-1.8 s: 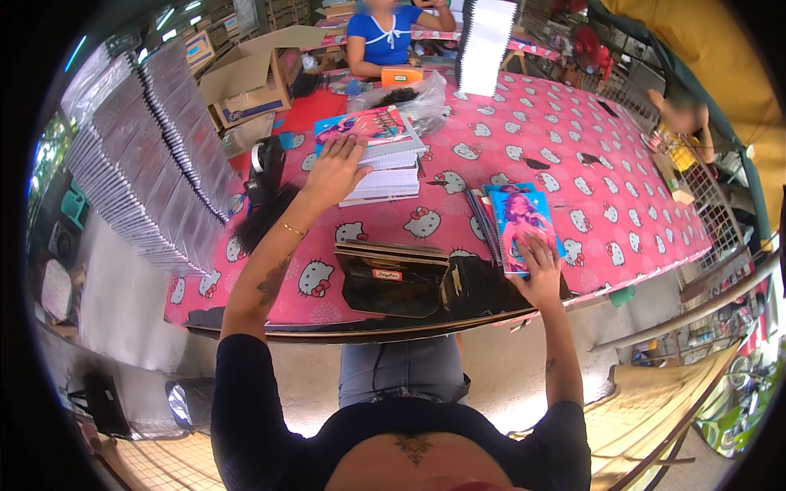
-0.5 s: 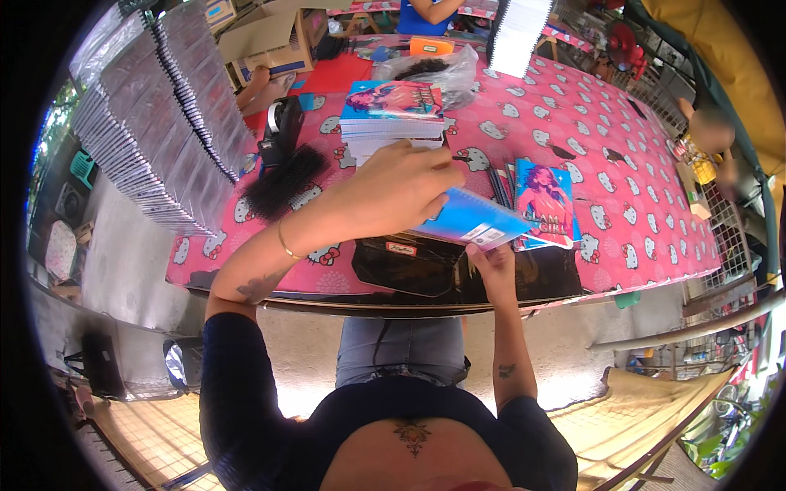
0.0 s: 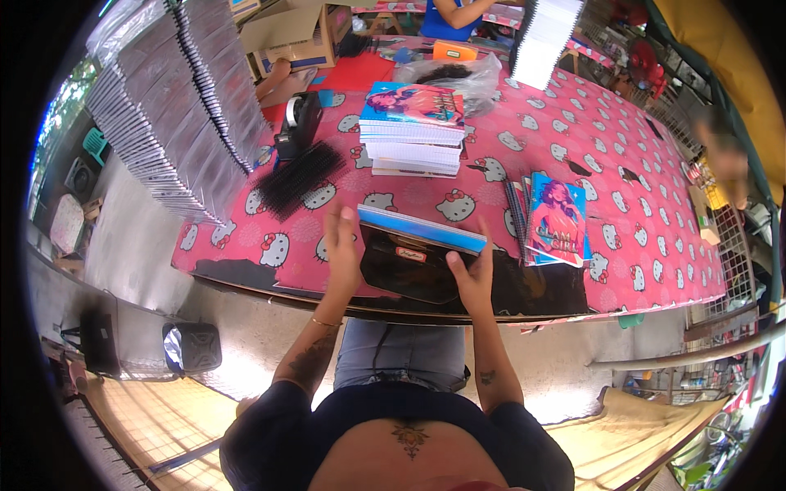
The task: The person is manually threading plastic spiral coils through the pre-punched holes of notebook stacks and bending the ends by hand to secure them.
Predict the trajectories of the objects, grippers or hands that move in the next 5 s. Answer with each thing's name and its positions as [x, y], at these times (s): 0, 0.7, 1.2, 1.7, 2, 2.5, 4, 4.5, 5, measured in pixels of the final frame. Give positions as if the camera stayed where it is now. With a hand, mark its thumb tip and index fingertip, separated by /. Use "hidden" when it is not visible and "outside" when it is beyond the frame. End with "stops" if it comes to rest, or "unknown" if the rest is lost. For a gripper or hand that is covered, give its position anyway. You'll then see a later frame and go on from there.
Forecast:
blue and pink Glam Girl notebook: [420, 230] [453, 240] [474, 249] [476, 250] [474, 249] [476, 248] [434, 241] [428, 238] [442, 239]
blue and pink Glam Girl notebook's black spiral coil: hidden [315, 165] [374, 225] [374, 229] [374, 226] [372, 229] [375, 225] [370, 219] [399, 221]
left hand: [367, 221]/[358, 199] [337, 177]/[332, 173] [378, 236]/[378, 220] [385, 237]/[382, 226] [382, 230]/[378, 221] [385, 229]/[382, 218] [417, 279]/[402, 227] [423, 287]/[420, 237] [439, 282]/[437, 226]
right hand: [445, 253]/[476, 221] [479, 262]/[499, 240] [404, 230]/[404, 219] [404, 228]/[406, 221] [403, 228]/[405, 222] [405, 226]/[407, 220] [447, 248]/[442, 228] [443, 243]/[440, 227] [450, 253]/[458, 203]

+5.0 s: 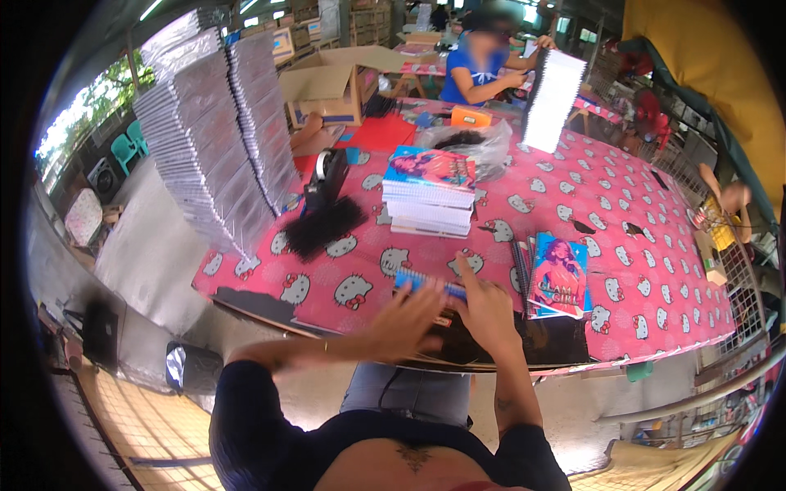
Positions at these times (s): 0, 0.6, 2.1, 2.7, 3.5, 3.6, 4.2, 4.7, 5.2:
blue and pink Glam Girl notebook: [450, 290] [443, 294] [418, 280] [416, 278] [558, 277] stops
blue and pink Glam Girl notebook: [432, 167] [432, 167] [432, 167] [432, 167] [429, 165] [430, 165] [476, 264] [459, 275] [448, 290]
blue and pink Glam Girl notebook's black spiral coil: [411, 273] [420, 279] [419, 272] [427, 276] [533, 273] stops
left hand: [446, 330]/[446, 279] [444, 298]/[441, 245] [463, 328]/[466, 285] [465, 302]/[468, 290] [419, 188]/[429, 180] [417, 188]/[426, 179] [468, 250]/[480, 237] [441, 273]/[452, 255] [353, 243]/[351, 229]
right hand: [456, 303]/[464, 258] [453, 300]/[455, 294] [469, 308]/[473, 291] [479, 297]/[482, 293] [571, 277]/[595, 258] [545, 268]/[571, 244] [477, 290]/[477, 280] [466, 297]/[476, 274] [470, 304]/[481, 290]

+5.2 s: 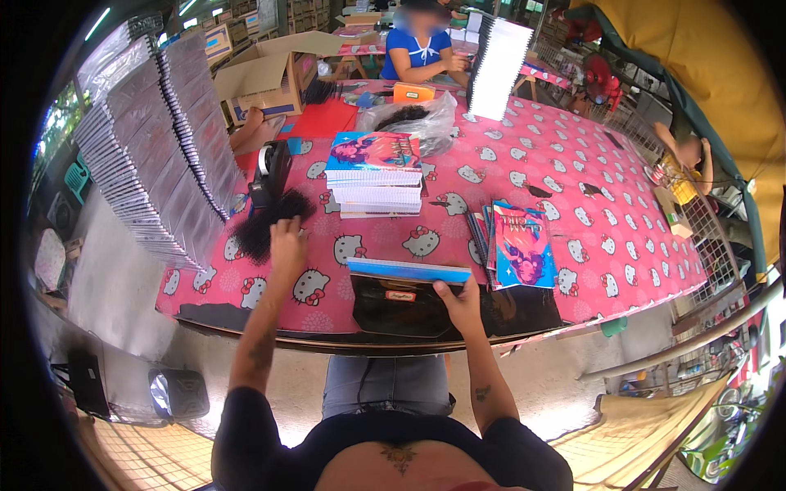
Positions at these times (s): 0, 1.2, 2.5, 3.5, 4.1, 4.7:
blue and pink Glam Girl notebook: [409, 271] [442, 276] [454, 275] [414, 276] stops
black plastic spiral coil: [285, 221] [339, 267] [342, 253] [380, 257] [400, 272] [392, 263]
left hand: [307, 236]/[304, 222] [351, 267]/[349, 255] [391, 295]/[370, 251] [407, 292]/[399, 241] [419, 328]/[415, 279] [413, 302]/[412, 252]
right hand: [433, 284]/[443, 268] [374, 258]/[374, 252] [390, 261]/[392, 259] [421, 283]/[414, 260] [443, 296]/[451, 249] [425, 289]/[428, 279]

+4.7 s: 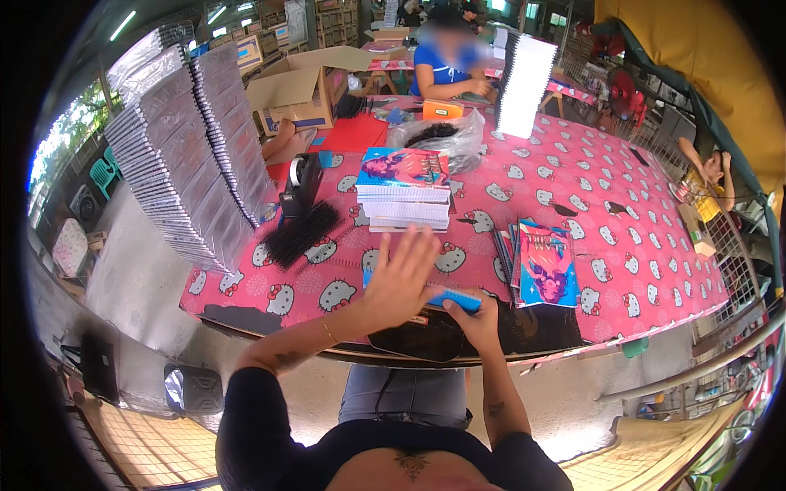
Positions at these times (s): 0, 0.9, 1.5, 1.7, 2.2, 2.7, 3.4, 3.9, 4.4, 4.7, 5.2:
blue and pink Glam Girl notebook: [437, 296] [404, 287] [394, 280] [391, 278] [392, 280] [536, 277] [548, 263] stops
blue and pink Glam Girl notebook: [404, 167] [404, 167] [404, 167] [404, 167] [404, 167] [404, 168] [459, 272] [436, 287] [434, 287] [423, 288] [457, 293]
black plastic spiral coil: [415, 280] [398, 276] [398, 272] [399, 273] [400, 277] [572, 255] hidden hidden hidden hidden hidden
black plastic spiral coil: hidden hidden hidden hidden hidden hidden hidden hidden [326, 234] [346, 259] [351, 285]
left hand: [433, 319]/[434, 270] [448, 337]/[453, 288] [447, 312]/[448, 281] [446, 298]/[448, 286] [436, 300]/[445, 286] [409, 195]/[413, 180] [438, 255]/[460, 241] [421, 285]/[432, 262] [342, 239]/[339, 226] [357, 260]/[358, 244] [364, 282]/[364, 268]
right hand: [446, 306]/[450, 297] [442, 308]/[438, 298] [440, 306]/[439, 294] [464, 298]/[460, 290] [458, 294]/[465, 291] [576, 271]/[575, 261] [464, 302]/[469, 286] [457, 307]/[470, 280] [458, 304]/[469, 284] [438, 303]/[447, 277] [386, 276]/[392, 272]

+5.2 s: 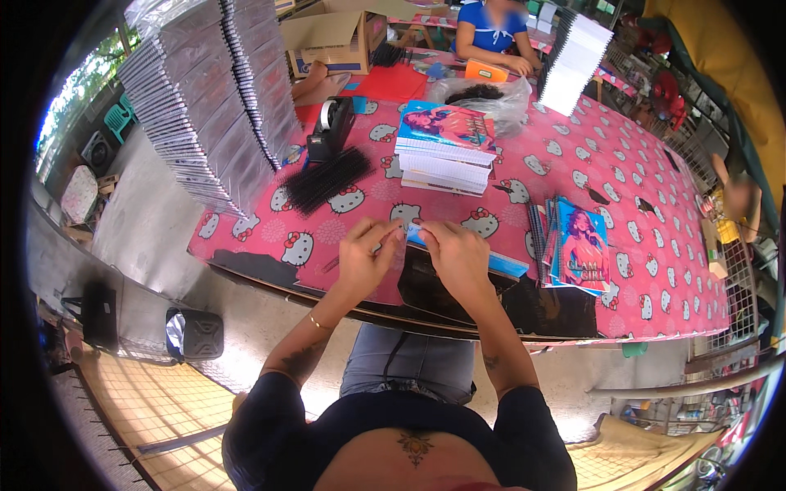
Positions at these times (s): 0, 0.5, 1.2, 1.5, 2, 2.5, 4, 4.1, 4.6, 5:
blue and pink Glam Girl notebook: [491, 261] [493, 261] [504, 264] [503, 263] [455, 254] [462, 253] [472, 262] [453, 250] [440, 243] [439, 239]
black plastic spiral coil: [383, 239] [391, 226] [402, 223] [399, 221] [417, 231] [434, 227] [446, 242] [446, 238] [439, 231] [443, 230]
left hand: [397, 237]/[399, 223] [407, 235]/[411, 220] [419, 236]/[418, 220] [432, 273]/[417, 227] [438, 281]/[435, 235] [453, 276]/[452, 227] [481, 274]/[478, 221] [473, 309]/[482, 261] [485, 297]/[493, 245] [484, 305]/[493, 254]
right hand: [423, 234]/[429, 230] [424, 241]/[426, 233] [441, 239]/[440, 236] [440, 238]/[439, 233] [468, 261]/[465, 245] [467, 260]/[466, 242] [484, 275]/[482, 262] [483, 277]/[480, 264] [477, 274]/[473, 260] [477, 272]/[477, 258]

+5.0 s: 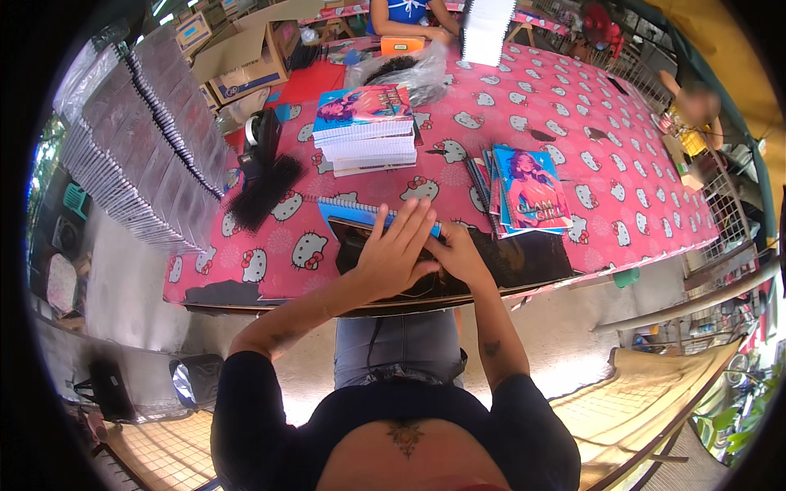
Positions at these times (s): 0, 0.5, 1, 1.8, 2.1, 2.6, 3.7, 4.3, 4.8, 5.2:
blue and pink Glam Girl notebook: [371, 218] [365, 217] [413, 176] [518, 183] stops
blue and pink Glam Girl notebook: [364, 107] [364, 107] [364, 107] [368, 97] [426, 193] [434, 200] [405, 222] [435, 224] stops
black plastic spiral coil: [372, 209] [378, 213] [348, 173] hidden hidden hidden hidden hidden hidden hidden
black plastic spiral coil: hidden hidden hidden hidden hidden hidden [273, 184] [322, 209] [329, 227] [333, 213]
left hand: [435, 272]/[429, 218] [423, 224]/[417, 221] [396, 204]/[395, 179] [352, 103]/[361, 86] [408, 170]/[427, 153] [423, 181]/[437, 168] [282, 192]/[279, 186] [329, 202]/[329, 188] [339, 223]/[338, 213] [342, 211]/[338, 205]
right hand: [421, 240]/[419, 226] [441, 232]/[440, 225] [403, 263]/[432, 215] [529, 183]/[556, 163] [447, 222]/[454, 198] [446, 225]/[447, 213] [432, 237]/[440, 222] [362, 219]/[362, 205] [360, 211]/[363, 208] [362, 220]/[361, 213]

